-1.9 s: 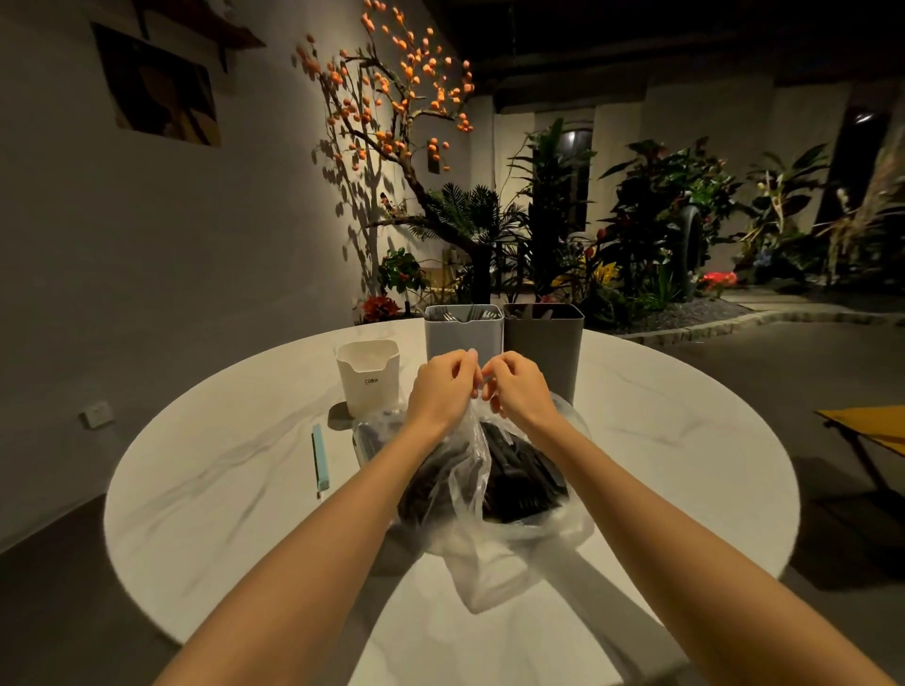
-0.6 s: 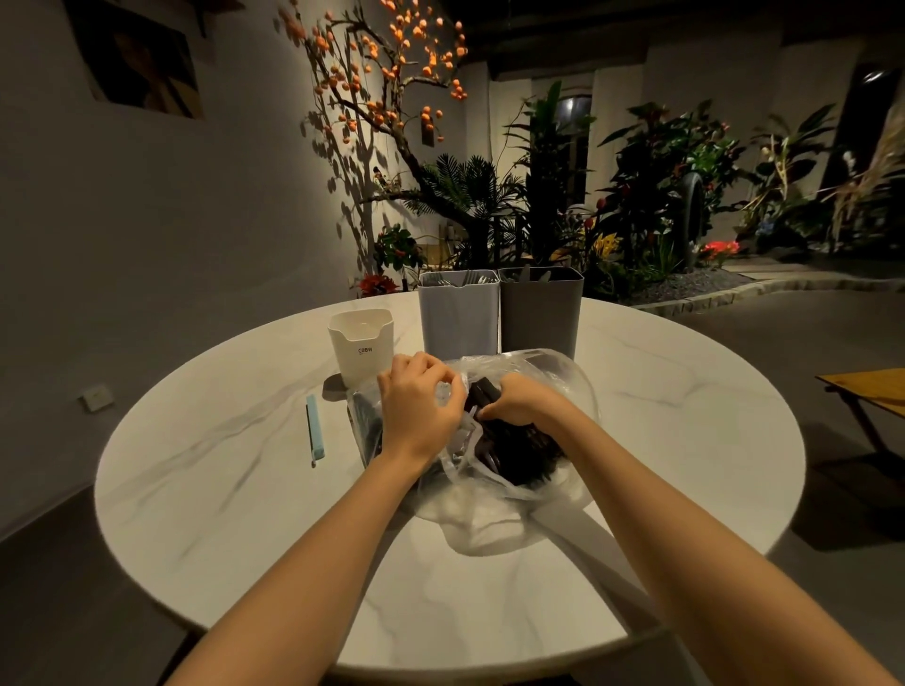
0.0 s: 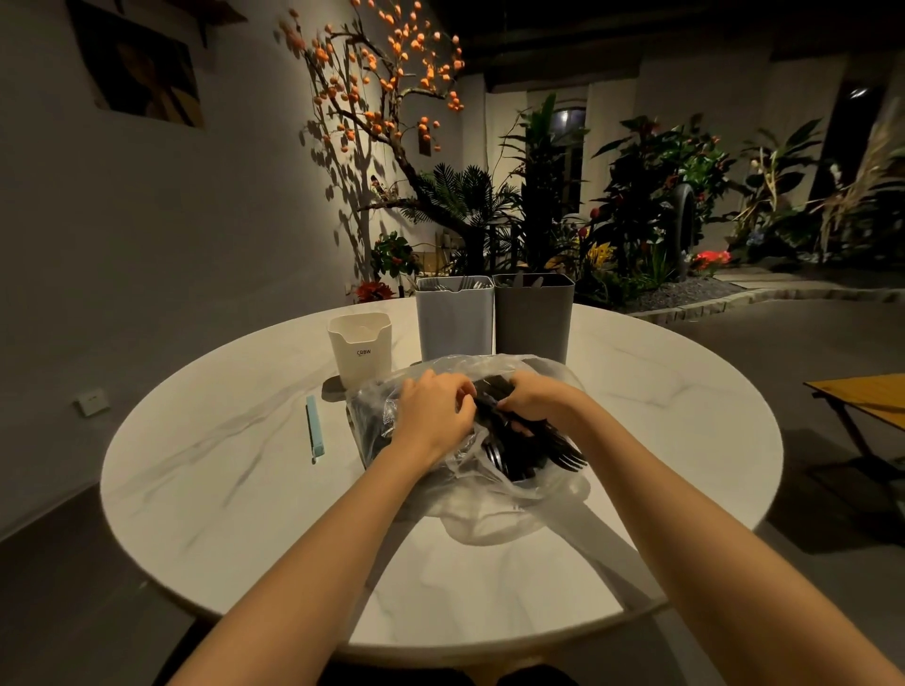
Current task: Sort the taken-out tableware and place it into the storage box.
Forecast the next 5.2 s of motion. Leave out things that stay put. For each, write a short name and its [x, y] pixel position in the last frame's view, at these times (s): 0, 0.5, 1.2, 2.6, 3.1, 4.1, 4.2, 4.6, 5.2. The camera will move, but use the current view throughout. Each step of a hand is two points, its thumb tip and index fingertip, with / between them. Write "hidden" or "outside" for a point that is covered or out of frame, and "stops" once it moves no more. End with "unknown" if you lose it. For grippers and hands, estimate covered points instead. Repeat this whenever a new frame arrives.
bunch of black plastic forks: [526, 421] [551, 423] [552, 430] [521, 381] [505, 354] [499, 382] [502, 381] [495, 384] [495, 387]
left hand: [468, 385]/[473, 387] [496, 409]/[494, 407] [452, 397]/[458, 375] [428, 306]/[424, 301] [465, 313]/[469, 331] [475, 351]/[493, 369] [483, 355]/[494, 372] [467, 345]/[489, 361] [458, 343]/[477, 361]
right hand: [499, 403]/[498, 411] [515, 400]/[511, 419] [522, 422]/[518, 426] [488, 356]/[473, 373] [478, 336]/[460, 354] [484, 365]/[469, 373] [485, 363]/[473, 372] [480, 366]/[463, 380] [480, 377]/[474, 393]

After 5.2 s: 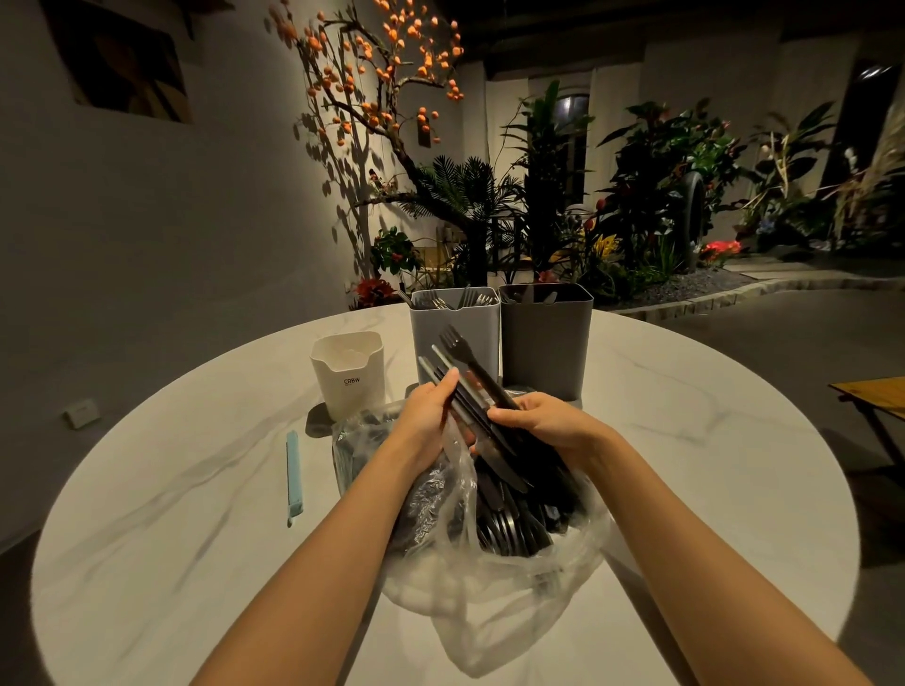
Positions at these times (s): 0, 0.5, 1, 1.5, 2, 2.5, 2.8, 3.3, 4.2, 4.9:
bunch of black plastic forks: [503, 424] [503, 430] [478, 400] [474, 404] [488, 407] [483, 421] [478, 409] [473, 402] [473, 355] [505, 369]
left hand: [460, 372]/[482, 392] [473, 376]/[496, 398] [427, 364]/[442, 369] [427, 367]/[406, 363] [467, 398]/[475, 350] [458, 441]/[476, 400] [451, 412]/[463, 396] [440, 398]/[439, 396] [437, 386]/[435, 383] [483, 388]/[473, 409]
right hand: [486, 413]/[479, 429] [489, 409]/[472, 438] [496, 391]/[474, 397] [483, 388]/[479, 418] [501, 392]/[494, 424] [495, 397]/[495, 426] [517, 376]/[503, 402] [524, 379]/[504, 396] [524, 380]/[508, 375] [494, 374]/[489, 384]

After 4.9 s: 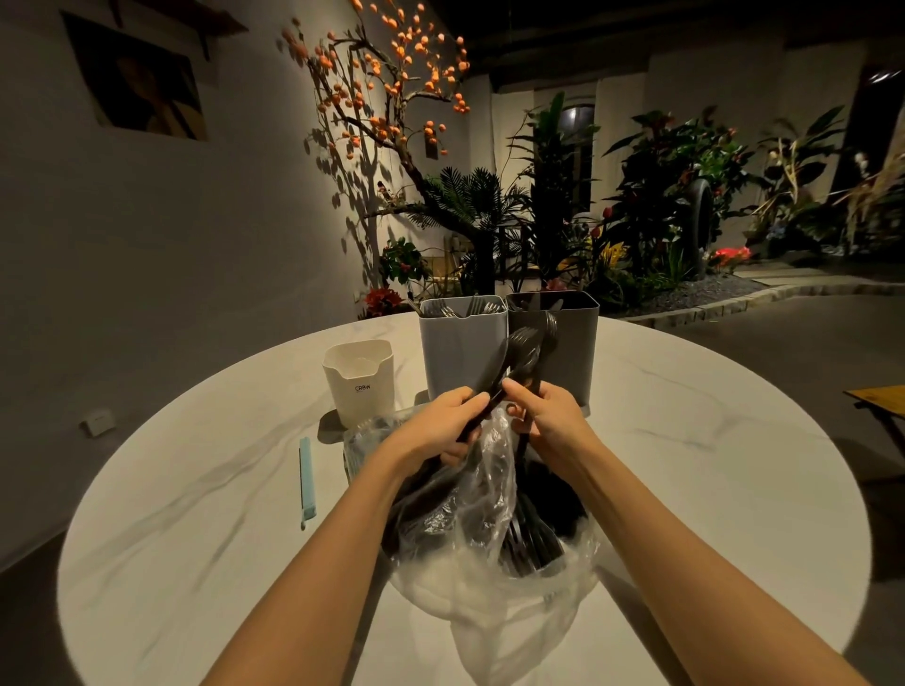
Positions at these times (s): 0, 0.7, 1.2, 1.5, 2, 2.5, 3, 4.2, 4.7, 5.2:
bunch of black plastic forks: [512, 375] [527, 377] [569, 393] [576, 407] [556, 398] [543, 386] [565, 339] [570, 283] [530, 291] [480, 314]
black plastic knives: hidden hidden [481, 400] [458, 391] [497, 386] [501, 389] [516, 331] hidden [543, 303] [543, 303]
left hand: [490, 394]/[481, 414] [486, 405]/[487, 418] [481, 419]/[470, 422] [453, 403]/[449, 418] [513, 404]/[500, 412] [528, 407]/[520, 420] [512, 320]/[529, 332] [532, 281]/[514, 254] [522, 273]/[523, 297] [460, 263]/[473, 290]
right hand: [501, 380]/[496, 391] [536, 368]/[524, 380] [587, 374]/[571, 390] [590, 378]/[576, 380] [543, 365]/[527, 369] [545, 350]/[516, 354] [544, 333]/[525, 337] [551, 292]/[532, 296] [507, 292]/[498, 317] [457, 321]/[454, 345]

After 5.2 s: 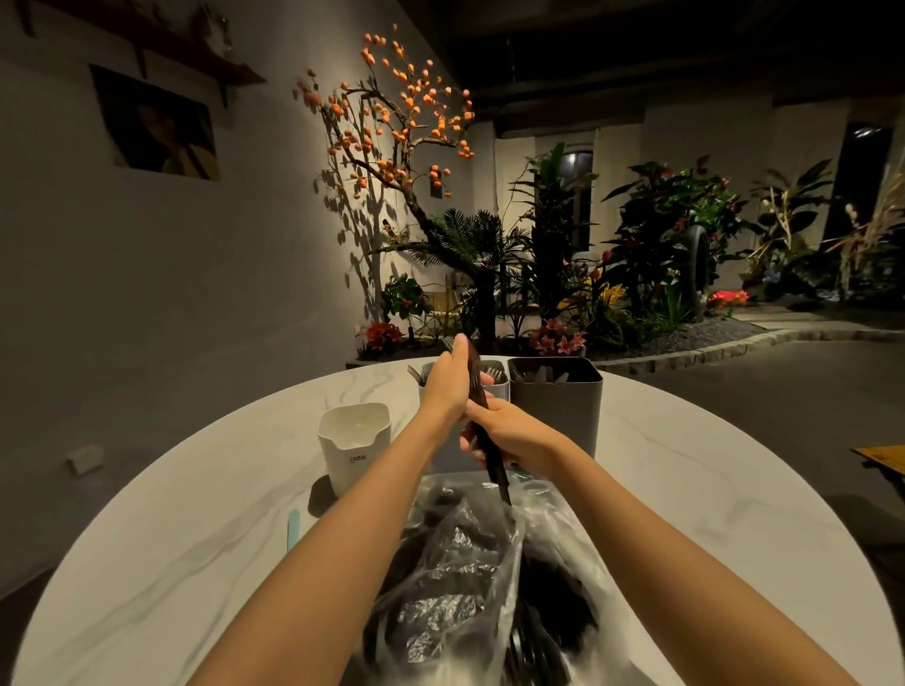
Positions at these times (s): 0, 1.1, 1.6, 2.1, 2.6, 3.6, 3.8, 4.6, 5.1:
clear plastic bag of cutlery: [481, 587] [481, 587] [481, 587] [481, 587] [481, 587] [481, 587] [481, 587] [481, 587] [473, 567]
bunch of black plastic forks: [482, 417] [444, 374] [443, 377] [416, 352] [457, 371] [462, 378] stops
left hand: [462, 336]/[475, 361] [407, 337]/[425, 348] [443, 356]/[450, 367] [422, 330]/[429, 345] [477, 361]/[440, 338] [475, 374]/[481, 364] [473, 375]/[478, 400] [529, 476]/[521, 507] [500, 550]/[482, 546]
right hand: [458, 396]/[454, 422] [495, 384]/[467, 399] [493, 391]/[467, 396] [484, 389]/[455, 412] [478, 417]/[456, 429] [491, 393]/[472, 415] [499, 384]/[482, 402] [545, 443]/[523, 475] [559, 499]/[538, 526]

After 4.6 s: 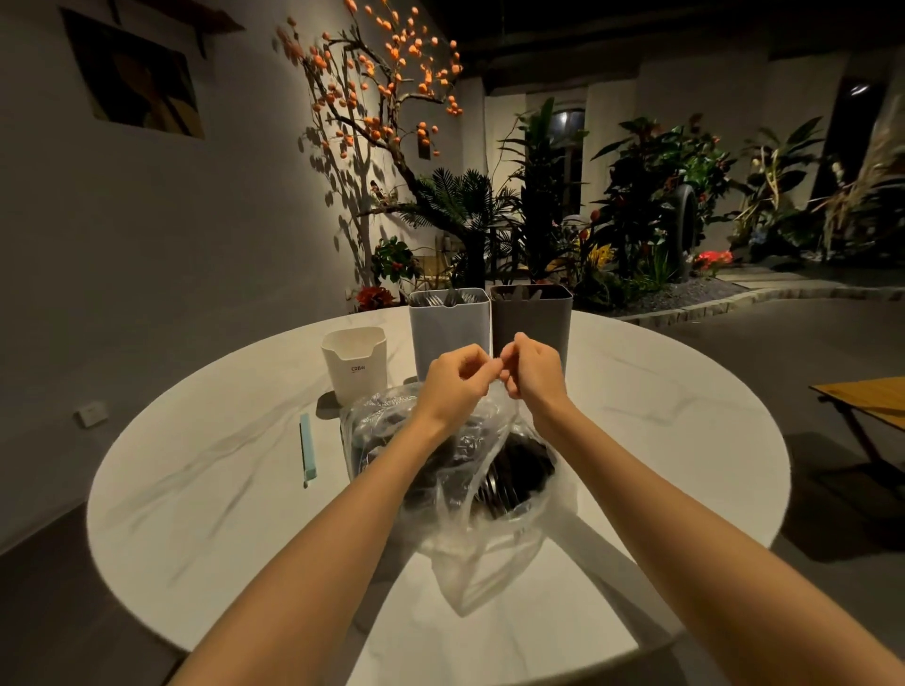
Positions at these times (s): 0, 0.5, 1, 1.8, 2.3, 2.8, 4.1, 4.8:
clear plastic bag of cutlery: [467, 481] [462, 469] [468, 463] [469, 467] [469, 461] [468, 450] [472, 461] [470, 461]
bunch of black plastic forks and knives: hidden hidden hidden hidden hidden [496, 447] [524, 441] [550, 445]
left hand: [504, 358]/[498, 383] [483, 432]/[467, 430] [520, 423]/[499, 419] [514, 446]/[497, 421] [445, 505]/[454, 409] [481, 464]/[460, 387] [477, 434]/[502, 432] [477, 425]/[469, 416]
right hand: [519, 340]/[500, 364] [532, 391]/[515, 415] [512, 396]/[510, 378] [509, 401]/[498, 392] [503, 412]/[502, 409] [471, 432]/[489, 433] [501, 422]/[506, 431] [519, 430]/[526, 447]

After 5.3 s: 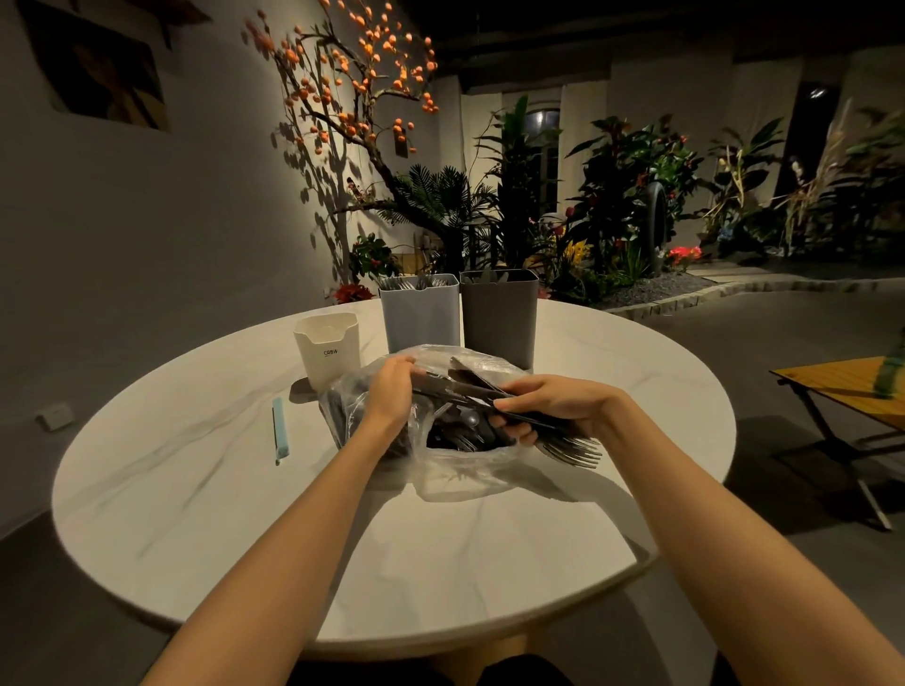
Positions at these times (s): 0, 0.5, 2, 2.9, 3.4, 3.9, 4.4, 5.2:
bunch of black plastic forks and knives: [512, 410] [493, 403] [472, 376] [455, 382] [458, 385] [454, 392] [446, 386] [457, 390]
left hand: [403, 360]/[420, 362] [402, 342]/[408, 337] [414, 346]/[398, 320] [423, 362]/[434, 349] [432, 377]/[446, 344] [438, 378]/[463, 364] [400, 362]/[426, 354] [424, 386]/[451, 350]
right hand: [493, 407]/[490, 419] [458, 394]/[459, 410] [463, 366]/[458, 388] [456, 365]/[456, 390] [460, 367]/[449, 385] [459, 402]/[444, 403] [463, 411]/[448, 403] [463, 404]/[449, 396]

